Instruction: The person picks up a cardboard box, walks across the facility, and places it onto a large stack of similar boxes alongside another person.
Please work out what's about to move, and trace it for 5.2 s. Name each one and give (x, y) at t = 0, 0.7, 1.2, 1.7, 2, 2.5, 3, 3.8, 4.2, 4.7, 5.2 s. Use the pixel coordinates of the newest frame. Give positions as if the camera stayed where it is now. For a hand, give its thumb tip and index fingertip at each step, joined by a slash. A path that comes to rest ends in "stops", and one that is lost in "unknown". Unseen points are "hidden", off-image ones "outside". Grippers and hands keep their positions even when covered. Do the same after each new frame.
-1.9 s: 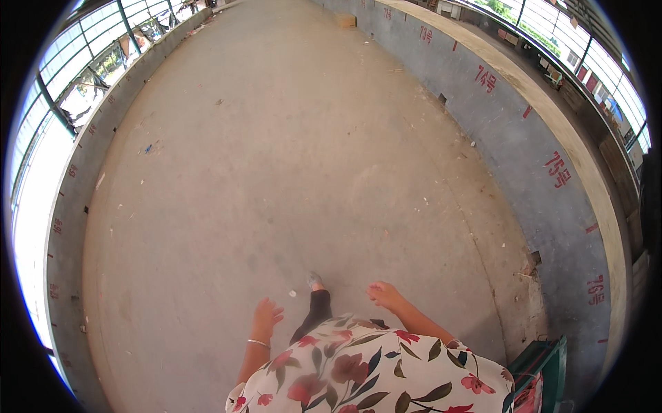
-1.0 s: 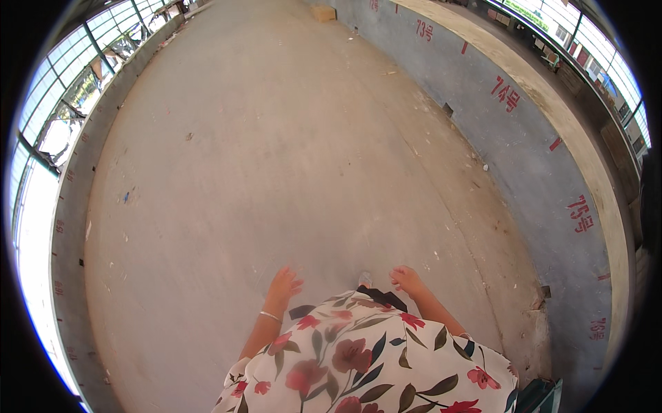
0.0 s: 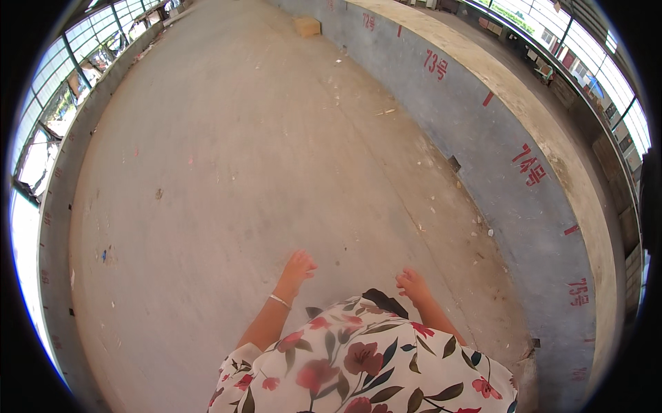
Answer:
left hand: (307, 257)/(303, 250) (276, 197)/(270, 200) (283, 136)/(280, 141) (280, 107)/(277, 113) (265, 96)/(260, 104) (267, 80)/(264, 86) (268, 57)/(267, 63) (251, 49)/(251, 56) (254, 36)/(254, 41) (256, 31)/(256, 36) (258, 28)/(257, 32)
right hand: (397, 277)/(403, 270) (359, 174)/(362, 174) (367, 145)/(374, 151) (347, 117)/(355, 122) (329, 88)/(334, 90) (332, 89)/(339, 91) (333, 85)/(341, 90) (292, 38)/(291, 42) (324, 49)/(326, 53) (313, 50)/(317, 53) (305, 39)/(308, 41)

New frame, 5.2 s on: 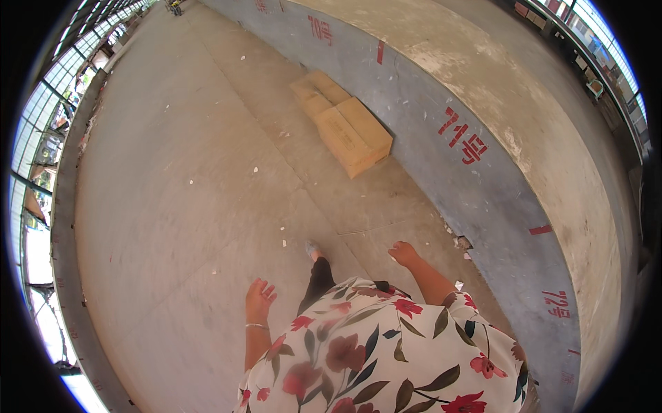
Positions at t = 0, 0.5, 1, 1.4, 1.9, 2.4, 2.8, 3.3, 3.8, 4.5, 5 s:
brown cardboard box with printed text: (354, 136) (354, 136) (354, 136) (354, 136) (354, 136) (354, 136) (352, 138) (352, 142) (364, 142) (398, 153) (398, 175)
left hand: (258, 280)/(259, 277) (254, 176)/(256, 176) (258, 118)/(257, 119) (281, 101)/(281, 104) (305, 95)/(304, 98) (326, 108)/(324, 109) (325, 111)/(323, 113) (325, 111)/(321, 117) (349, 99)/(348, 105) (411, 92)/(418, 107) (434, 105)/(444, 123)
right hand: (388, 255)/(393, 249) (400, 243)/(404, 246) (390, 200)/(393, 204) (380, 194)/(383, 200) (344, 178)/(348, 189) (354, 163)/(360, 173) (358, 157)/(366, 169) (358, 163)/(365, 176) (362, 180)/(364, 198) (366, 218)/(364, 230) (350, 240)/(347, 254)

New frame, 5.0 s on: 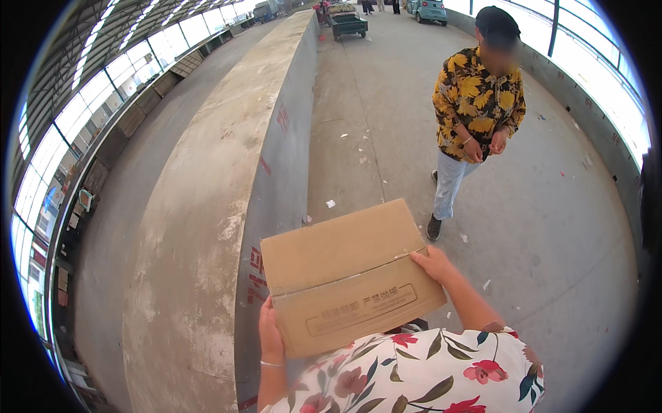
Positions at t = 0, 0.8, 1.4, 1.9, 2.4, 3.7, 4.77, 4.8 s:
brown cardboard box with printed text: (352, 277) (362, 182) (367, 136) (385, 107) (382, 91) (385, 53) (406, 40) (405, 40)
left hand: (271, 309)/(273, 294) (300, 204)/(295, 192) (321, 137)/(323, 132) (353, 105)/(350, 103) (352, 92)/(349, 90) (362, 53)/(359, 52) (388, 37)/(386, 38) (389, 37)/(387, 38)
right hand: (411, 254)/(415, 251) (411, 170)/(412, 169) (410, 137)/(416, 141) (423, 113)/(423, 114) (411, 93)/(414, 95) (408, 54)/(410, 55) (425, 44)/(426, 46) (425, 44)/(426, 46)

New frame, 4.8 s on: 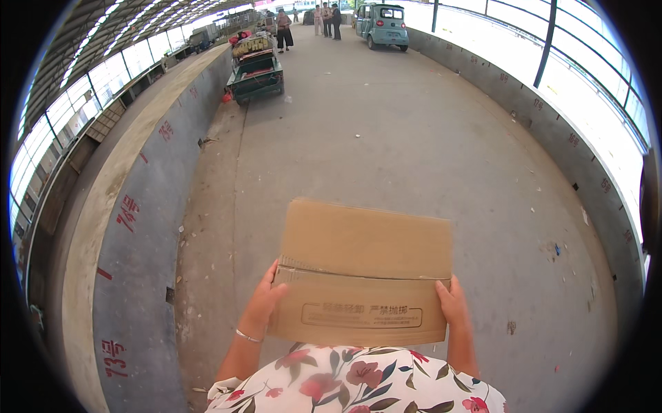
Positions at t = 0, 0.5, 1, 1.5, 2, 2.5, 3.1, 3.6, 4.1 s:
brown cardboard box with printed text: (363, 274) (390, 206) (365, 159) (351, 130) (356, 104) (340, 89) (339, 79) (339, 69) (328, 60)
left hand: (287, 287)/(284, 261) (327, 203)/(326, 189) (313, 158)/(310, 152) (308, 137)/(302, 133) (320, 104)/(316, 104) (310, 90)/(305, 90) (313, 79)/(309, 80) (314, 69)/(312, 69) (305, 61)/(303, 61)
right hand: (439, 284)/(441, 274) (455, 227)/(457, 222) (418, 171)/(421, 169) (394, 133)/(397, 130) (395, 109)/(400, 109) (372, 92)/(375, 92) (366, 79)/(370, 80) (366, 70)/(367, 71) (352, 60)/(351, 61)

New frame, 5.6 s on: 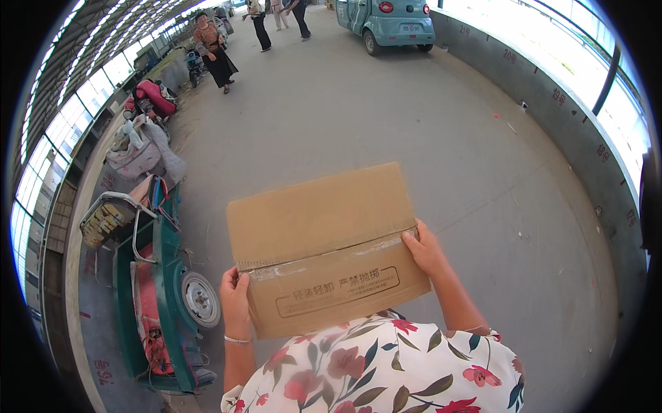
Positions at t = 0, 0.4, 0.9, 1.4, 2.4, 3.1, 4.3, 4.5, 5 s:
brown cardboard box with printed text: (326, 250) (334, 217) (337, 160) (313, 128) (322, 82) (298, 65) (298, 48) (293, 44) (293, 42)
left hand: (244, 274)/(242, 266) (258, 233)/(258, 228) (271, 166)/(273, 163) (256, 140)/(257, 139) (281, 89)/(281, 90) (263, 74)/(263, 75) (273, 52)/(272, 53) stops
right hand: (405, 232)/(408, 216) (405, 204)/(410, 193) (402, 158)/(408, 156) (367, 119)/(375, 123) (365, 75)/(367, 78) (332, 57)/(333, 59) (328, 42)/(329, 46) (320, 37)/(321, 40) (318, 34)/(318, 36)

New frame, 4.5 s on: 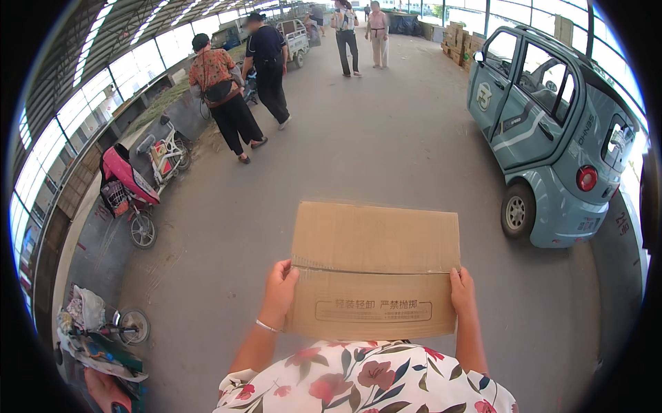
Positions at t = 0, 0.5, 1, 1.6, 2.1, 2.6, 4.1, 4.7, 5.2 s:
brown cardboard box with printed text: (373, 271) (383, 236) (401, 195) (364, 169) (368, 144) (373, 132) (370, 93) (380, 84) (383, 72)
left hand: (295, 272)/(295, 264) (315, 242)/(314, 231) (343, 193)/(344, 187) (314, 176)/(309, 173) (328, 152)/(313, 151) (334, 137)/(325, 138) (339, 94)/(337, 94) (354, 81)/(354, 81) (358, 71)/(356, 70)
right hand: (453, 273)/(450, 274) (454, 232)/(451, 230) (468, 200)/(466, 202) (418, 162)/(420, 163) (412, 139)/(413, 141) (414, 128)/(416, 129) (399, 94)/(403, 95) (407, 89)/(411, 90) (408, 75)/(411, 76)

